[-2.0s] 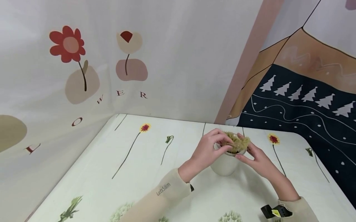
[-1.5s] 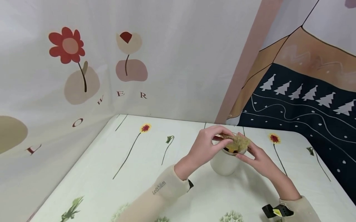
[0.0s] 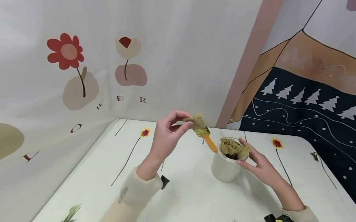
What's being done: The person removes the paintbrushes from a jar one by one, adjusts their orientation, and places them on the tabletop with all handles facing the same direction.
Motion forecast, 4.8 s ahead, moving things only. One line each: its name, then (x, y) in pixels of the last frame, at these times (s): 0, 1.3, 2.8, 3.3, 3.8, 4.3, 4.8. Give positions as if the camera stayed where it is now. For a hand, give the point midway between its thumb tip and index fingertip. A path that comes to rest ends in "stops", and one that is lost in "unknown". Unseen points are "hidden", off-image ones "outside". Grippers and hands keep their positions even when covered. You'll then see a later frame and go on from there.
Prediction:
orange-handled paintbrush: (205, 134) (184, 120) (180, 127) (180, 129) stops
left hand: (188, 122) (161, 114) (159, 123) (159, 125) (158, 127) stops

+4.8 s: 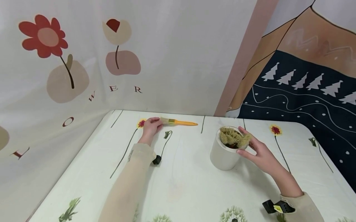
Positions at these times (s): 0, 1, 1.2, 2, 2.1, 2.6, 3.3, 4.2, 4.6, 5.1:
left hand: (156, 120) (151, 119) (150, 119) (150, 120) (149, 120) (150, 119) (152, 120) (177, 112) (202, 116) (235, 135)

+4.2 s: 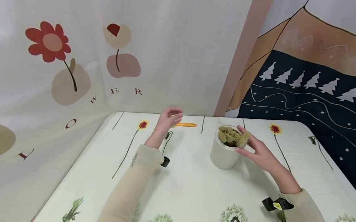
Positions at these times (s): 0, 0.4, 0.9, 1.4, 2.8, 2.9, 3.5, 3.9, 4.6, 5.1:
orange-handled paintbrush: hidden hidden hidden (238, 138) (229, 131) (226, 127) (195, 113) (178, 111) (171, 124) (175, 131)
left hand: (176, 113) (200, 115) (233, 134) (238, 141) (218, 114) (211, 110) (171, 98) (155, 104) (150, 119) (151, 128)

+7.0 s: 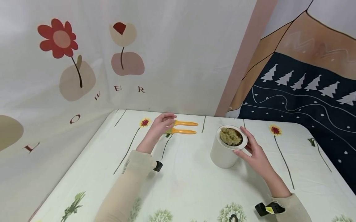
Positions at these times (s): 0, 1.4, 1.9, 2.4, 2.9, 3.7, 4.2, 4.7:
narrow orange-handled paintbrush: hidden hidden hidden (224, 135) (220, 130) (187, 112) (171, 122) (172, 134)
left hand: (169, 117) (216, 134) (218, 137) (217, 135) (209, 120) (161, 104) (148, 117) (147, 130)

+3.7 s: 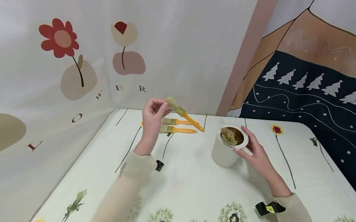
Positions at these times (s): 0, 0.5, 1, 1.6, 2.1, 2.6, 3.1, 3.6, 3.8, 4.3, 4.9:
narrow orange-handled paintbrush: (184, 114) (170, 123) (171, 135) (173, 141) stops
orange-handled paintbrush: hidden hidden hidden hidden hidden hidden (234, 140) (233, 134) (225, 125) (178, 123) (172, 147)
left hand: (162, 103) (148, 117) (148, 130) (150, 136) (171, 118) (214, 127) (230, 143) (225, 121) (209, 108) (152, 111) (148, 139)

